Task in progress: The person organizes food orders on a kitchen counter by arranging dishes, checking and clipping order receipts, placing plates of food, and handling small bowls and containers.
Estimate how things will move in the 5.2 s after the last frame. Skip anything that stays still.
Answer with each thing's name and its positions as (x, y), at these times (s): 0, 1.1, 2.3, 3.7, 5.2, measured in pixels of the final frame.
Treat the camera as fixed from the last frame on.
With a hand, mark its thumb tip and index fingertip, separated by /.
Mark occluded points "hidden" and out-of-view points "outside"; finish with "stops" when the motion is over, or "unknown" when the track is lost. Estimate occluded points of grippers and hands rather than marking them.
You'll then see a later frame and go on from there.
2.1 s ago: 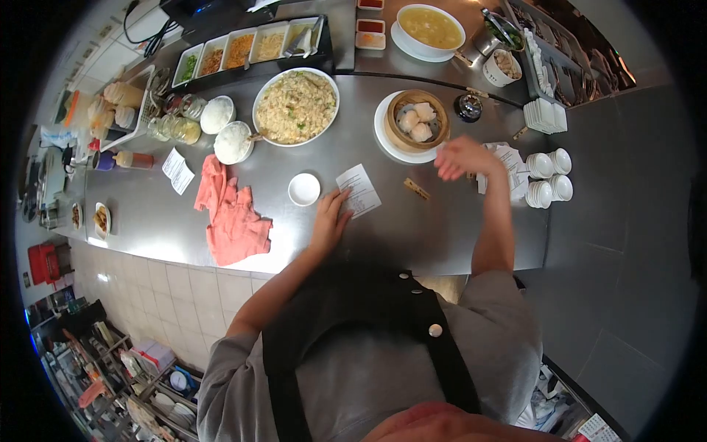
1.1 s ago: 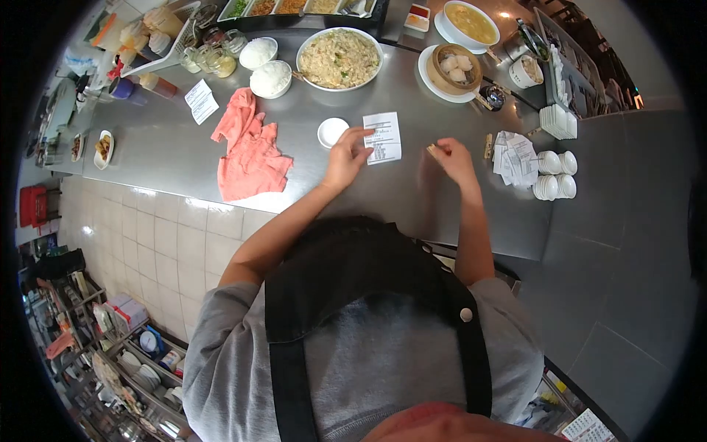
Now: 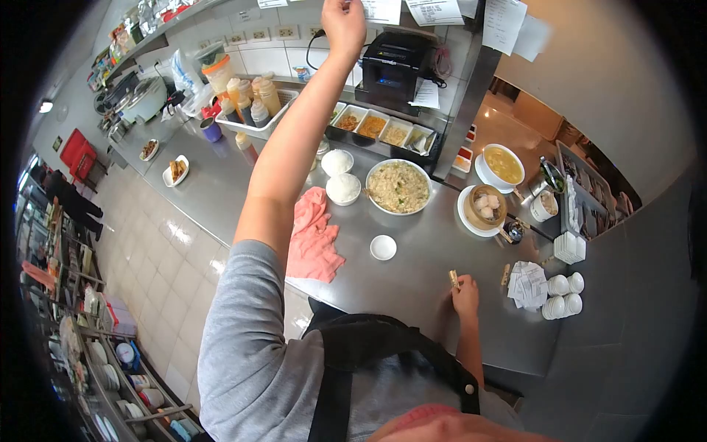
white order receipt: hidden hidden (280, 182) (250, 38) (253, 22)
wooden clothespin: (454, 280) (454, 280) (440, 269) (442, 269) (444, 275)
left hand: (355, 1)/outside (402, 15)/(402, 6) (276, 175)/(273, 174) (236, 26)/(237, 17) (164, 180)/(169, 181)
right hand: (455, 289)/(461, 281) (455, 289)/(461, 282) (441, 279)/(447, 270) (442, 281)/(449, 272) (295, 250)/(301, 241)

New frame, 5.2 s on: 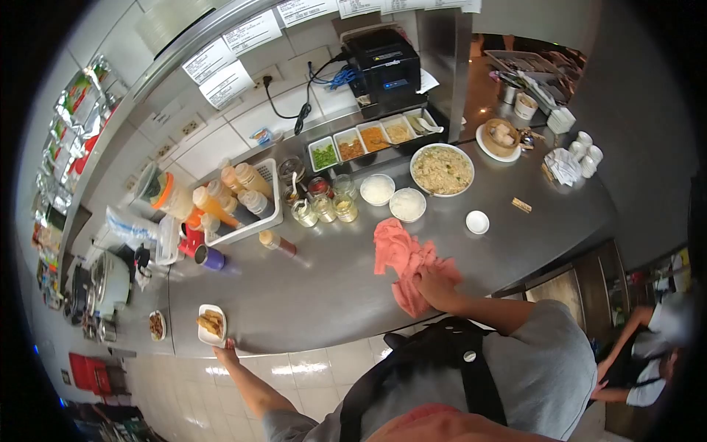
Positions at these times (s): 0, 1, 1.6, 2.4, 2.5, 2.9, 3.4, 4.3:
small white sauce bowl: (477, 222) (477, 222) (477, 222) (504, 216) stops
pink cloth: (411, 265) (405, 267) (404, 233) (386, 272) stops
white plate of spring rolls: (211, 325) (260, 328) (403, 272) (460, 233) (459, 229) stops
left hand: (208, 343)/(212, 339) (263, 354)/(268, 351) (383, 300)/(390, 300) (443, 250)/(443, 245) (443, 247)/(444, 242) (443, 285)/(442, 282) outside (215, 416)/(211, 421)
right hand: (422, 285)/(420, 274) (428, 268)/(420, 260) (412, 247)/(394, 253) (507, 226)/(504, 206) (511, 224)/(510, 206) (475, 257)/(470, 251) (357, 379)/(351, 375) (171, 329)/(175, 330)

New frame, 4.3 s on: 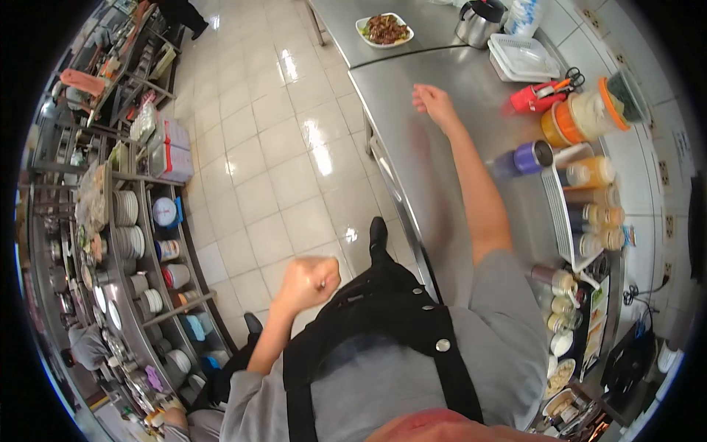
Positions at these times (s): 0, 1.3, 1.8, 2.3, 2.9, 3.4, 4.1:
pink cloth: (508, 369) (508, 369) (508, 369) (502, 368) (514, 367) (480, 350) (478, 347)
white plate of stir-fried beef: (384, 30) (479, 289) (488, 374) (515, 382) (525, 401) (526, 398) (532, 404)
left hand: (334, 275)/(325, 279) (430, 282)/(435, 271) (476, 345)/(468, 346) (494, 370)/(489, 371) (507, 387)/(502, 386) (505, 383)/(500, 382) (512, 386)/(508, 384)
right hand: (420, 88)/(414, 89) (489, 297)/(481, 297) (497, 372)/(490, 370) (491, 384)/(495, 381) (512, 375)/(513, 366) (498, 364)/(518, 355) (504, 378)/(506, 373)

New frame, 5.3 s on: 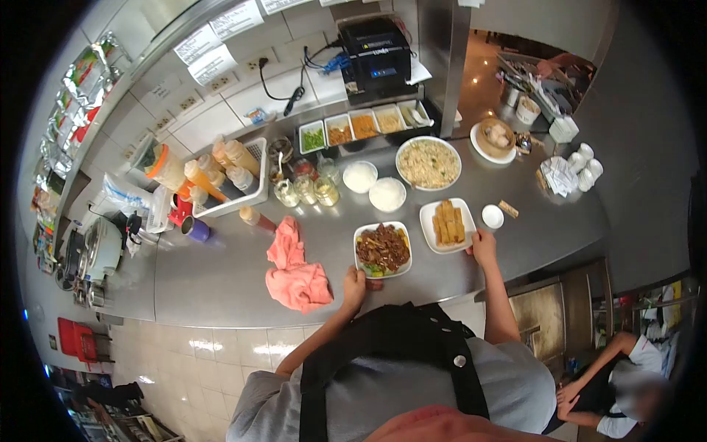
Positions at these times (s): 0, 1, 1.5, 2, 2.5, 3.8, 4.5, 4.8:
white plate of spring rolls: (447, 225) (467, 224) (465, 209) stops
white plate of stir-fried beef: (382, 250) (412, 239) (420, 227) stops
left hand: (361, 269)/(366, 267) (397, 262)/(392, 249) (409, 248)/(402, 239) (341, 281)/(347, 285) (322, 407)/(326, 410) (237, 421)/(241, 422) (251, 425)/(256, 426) (267, 417)/(270, 415)
right hand: (476, 232)/(470, 235) (494, 232)/(489, 228) (493, 214)/(490, 209) (413, 198)/(412, 187) (266, 379)/(260, 376) (179, 349)/(178, 345) (224, 355)/(225, 349) (266, 369)/(267, 363)

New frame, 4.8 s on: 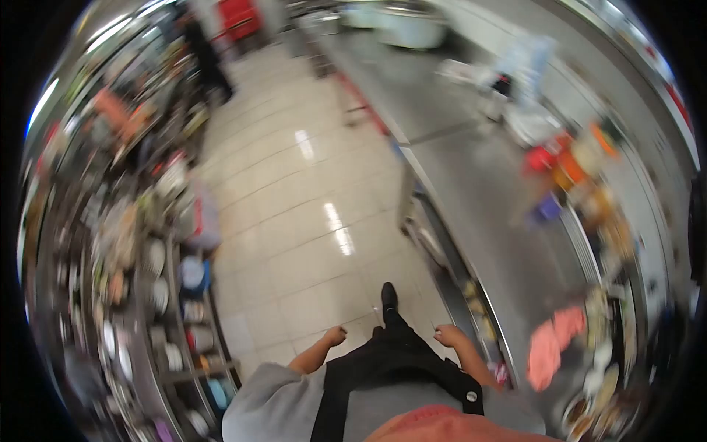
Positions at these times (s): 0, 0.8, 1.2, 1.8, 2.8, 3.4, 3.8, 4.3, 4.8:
white order receipt: hidden hidden hidden hidden hidden outside (554, 435) stops
left hand: (346, 335)/(346, 333) outside unknown
right hand: (434, 337)/(435, 330) (465, 435)/(465, 435) outside outside unknown

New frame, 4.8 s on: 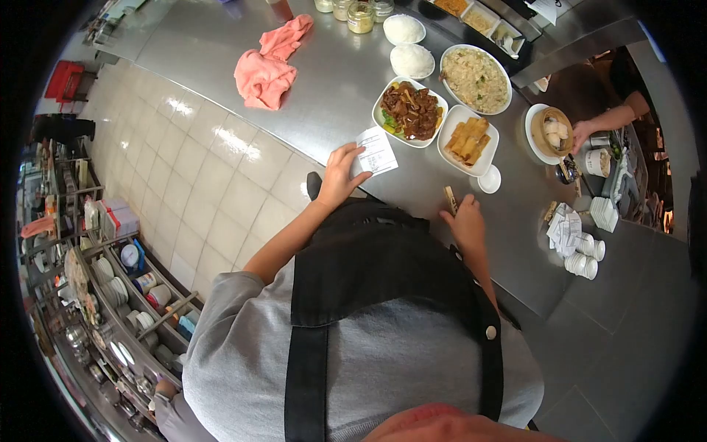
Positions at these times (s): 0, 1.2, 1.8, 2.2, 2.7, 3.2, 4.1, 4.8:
white order receipt: (374, 152) (376, 147) (372, 151) (393, 130) (467, 68) hidden hidden hidden
wooden clothespin: (451, 200) hidden (404, 165) (420, 176) stops
pink cloth: (270, 64) (270, 64) (270, 64) (270, 64) (265, 62) (274, 65) (284, 70) (284, 70)
left hand: (368, 174)/(363, 150) (368, 170)/(361, 145) (361, 168)/(358, 149) (371, 137)/(376, 122) (301, 78)/(293, 65) (285, 94)/(280, 80) (365, 94)/(364, 85) (361, 110)/(365, 112)
right hand: (450, 214)/(461, 208) (378, 163)/(384, 163) (406, 167)/(410, 165) (429, 140)/(430, 130) (509, 91)/(508, 78) unknown

